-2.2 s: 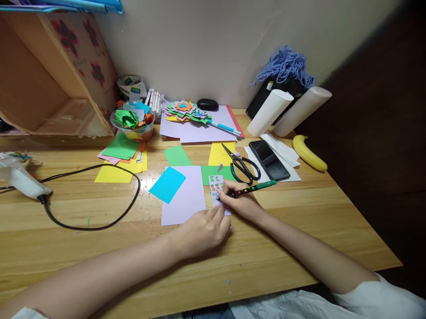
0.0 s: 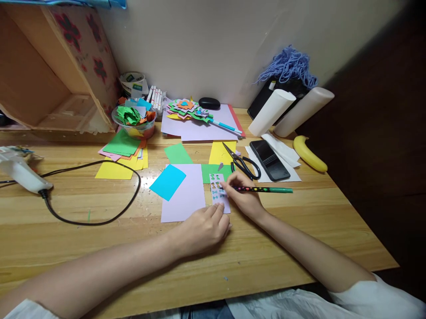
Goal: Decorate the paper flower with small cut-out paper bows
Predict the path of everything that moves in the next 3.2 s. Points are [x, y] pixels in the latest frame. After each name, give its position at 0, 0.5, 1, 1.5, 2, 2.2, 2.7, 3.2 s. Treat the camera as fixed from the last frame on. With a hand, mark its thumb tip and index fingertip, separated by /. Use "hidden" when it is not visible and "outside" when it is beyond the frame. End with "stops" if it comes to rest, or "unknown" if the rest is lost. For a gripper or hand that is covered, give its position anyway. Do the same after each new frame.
black marker pen with green cap: [260, 190] [252, 194] stops
right hand: [222, 183]/[228, 189] [217, 191]/[226, 196] [217, 189]/[228, 199] stops

